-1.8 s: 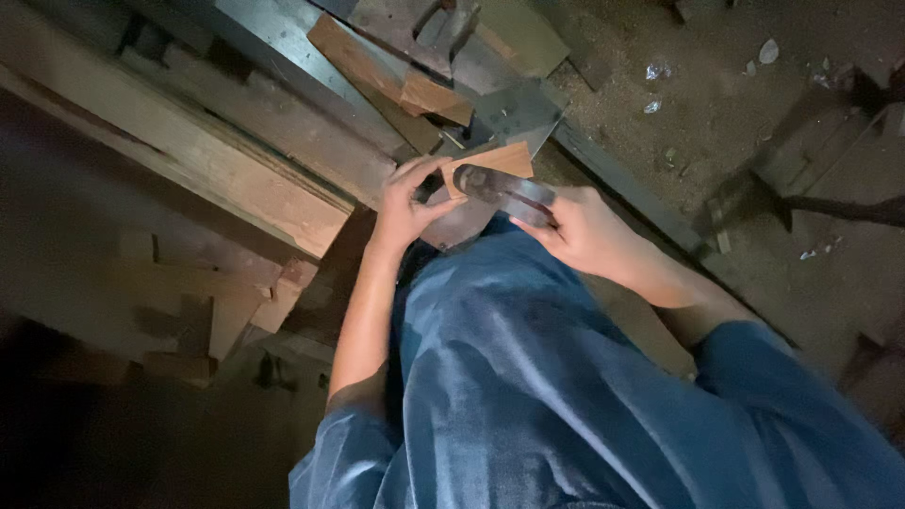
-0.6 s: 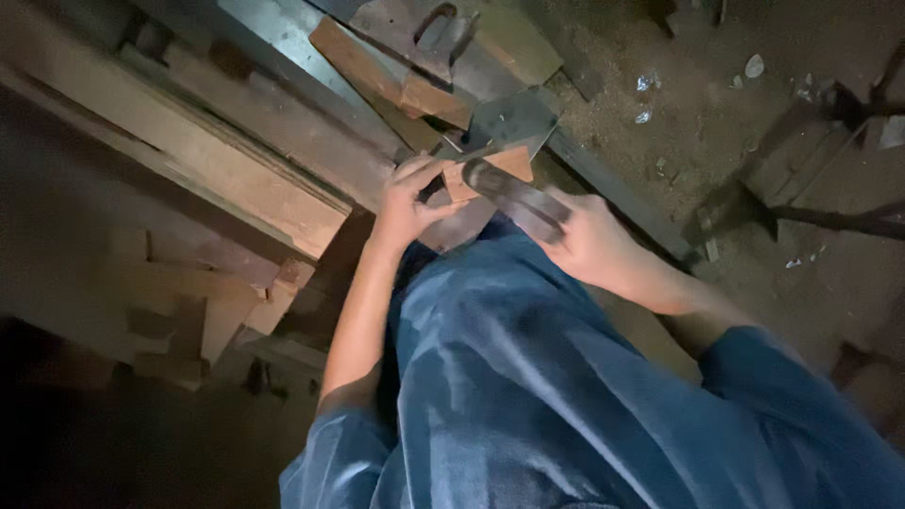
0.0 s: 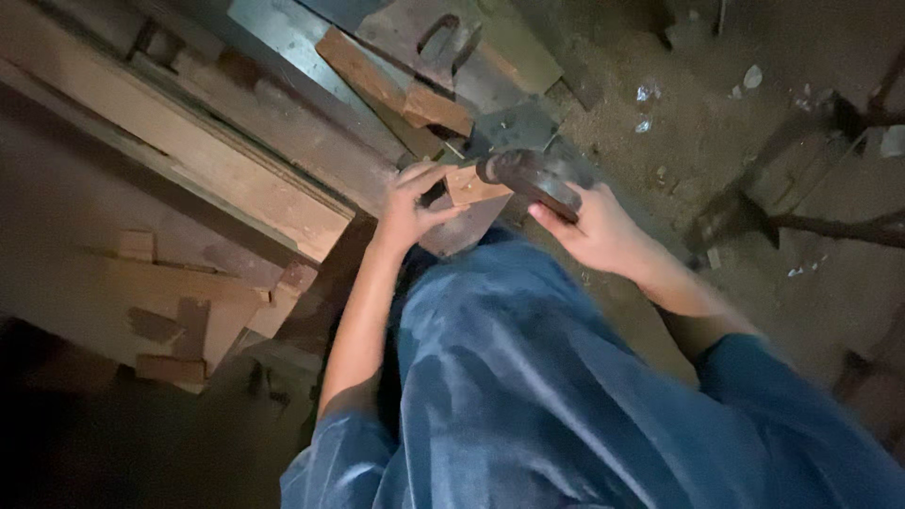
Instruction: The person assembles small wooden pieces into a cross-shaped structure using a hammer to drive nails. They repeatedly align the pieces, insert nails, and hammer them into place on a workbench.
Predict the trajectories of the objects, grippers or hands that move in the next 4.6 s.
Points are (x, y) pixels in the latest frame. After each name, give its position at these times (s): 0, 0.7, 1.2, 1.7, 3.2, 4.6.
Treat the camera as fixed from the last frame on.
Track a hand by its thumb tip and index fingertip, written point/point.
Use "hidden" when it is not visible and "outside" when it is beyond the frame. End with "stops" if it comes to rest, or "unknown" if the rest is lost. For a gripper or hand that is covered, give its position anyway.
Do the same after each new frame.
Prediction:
claw hammer with wooden handle: (543, 188) (541, 182) (524, 181) (504, 210) (531, 88) (485, 202)
rectangular wooden block with nails: (484, 180) (484, 176) (484, 178) (490, 173) (474, 138) (405, 156)
left hand: (463, 208)/(450, 165) (458, 206)/(448, 162) (462, 207)/(450, 164) (460, 211)/(450, 164) (449, 196)/(429, 138) (384, 139)/(396, 141)
right hand: (534, 212)/(539, 191) (531, 206)/(543, 200) (517, 210)/(539, 218) (498, 232)/(519, 229) (493, 141)/(523, 109) (481, 206)/(485, 194)

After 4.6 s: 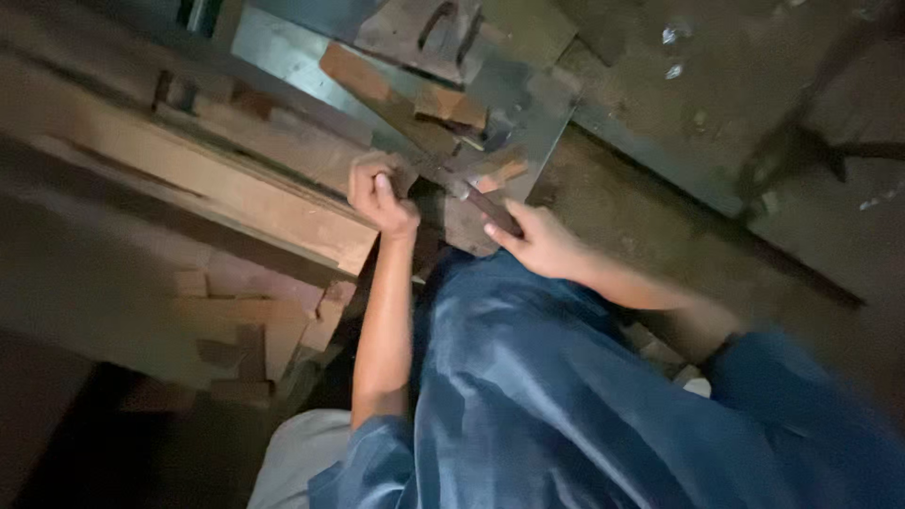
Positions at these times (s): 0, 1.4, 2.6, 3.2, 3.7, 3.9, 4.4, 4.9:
claw hammer with wooden handle: (488, 209) (465, 202) (510, 166) (566, 115) (534, 129) (532, 125) (552, 134) (541, 137)
rectangular wooden block with nails: (400, 175) (402, 170) (420, 190) (484, 166) (449, 164) (459, 160) (483, 166) (477, 171)
left hand: (375, 163)/(390, 160) (388, 157)/(390, 157) (344, 164)/(374, 170) (486, 208)/(463, 157) (454, 174)/(475, 157) (484, 187)/(486, 162) (464, 205)/(425, 149) (464, 200)/(438, 156)
right hand: (484, 216)/(488, 201) (470, 223)/(485, 220) (475, 224)/(494, 171) (513, 161)/(541, 123) (493, 201)/(513, 136) (498, 195)/(515, 140) (512, 191)/(523, 139) (508, 191)/(518, 133)

